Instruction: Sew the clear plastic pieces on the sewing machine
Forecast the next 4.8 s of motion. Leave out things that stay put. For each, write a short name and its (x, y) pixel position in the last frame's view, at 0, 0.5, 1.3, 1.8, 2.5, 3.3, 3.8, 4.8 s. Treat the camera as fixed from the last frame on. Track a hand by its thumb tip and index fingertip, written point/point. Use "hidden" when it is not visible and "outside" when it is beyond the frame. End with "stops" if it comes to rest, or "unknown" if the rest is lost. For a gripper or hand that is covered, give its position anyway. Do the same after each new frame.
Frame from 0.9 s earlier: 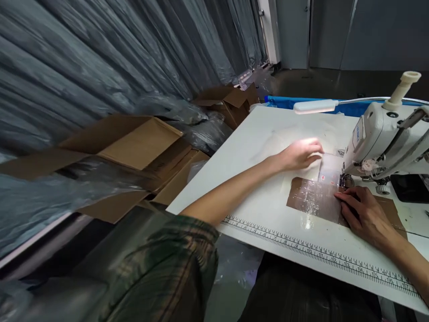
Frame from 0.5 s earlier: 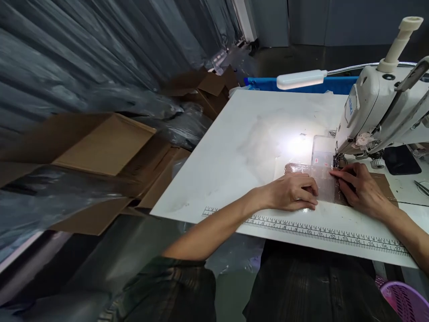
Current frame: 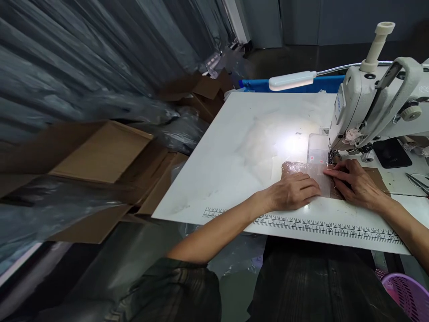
left hand: (317, 196)/(318, 195) (315, 201)/(320, 200) (317, 203)/(321, 201) (314, 200)/(318, 201) (316, 202)/(317, 203) (320, 207)/(318, 193) (326, 175)/(324, 168) (326, 169)/(330, 160)
right hand: (335, 179)/(322, 174) (337, 179)/(324, 171) (338, 180)/(324, 174) (336, 182)/(321, 177) (349, 174)/(334, 171) (340, 190)/(325, 189) (339, 185)/(326, 183) (339, 181)/(326, 174)

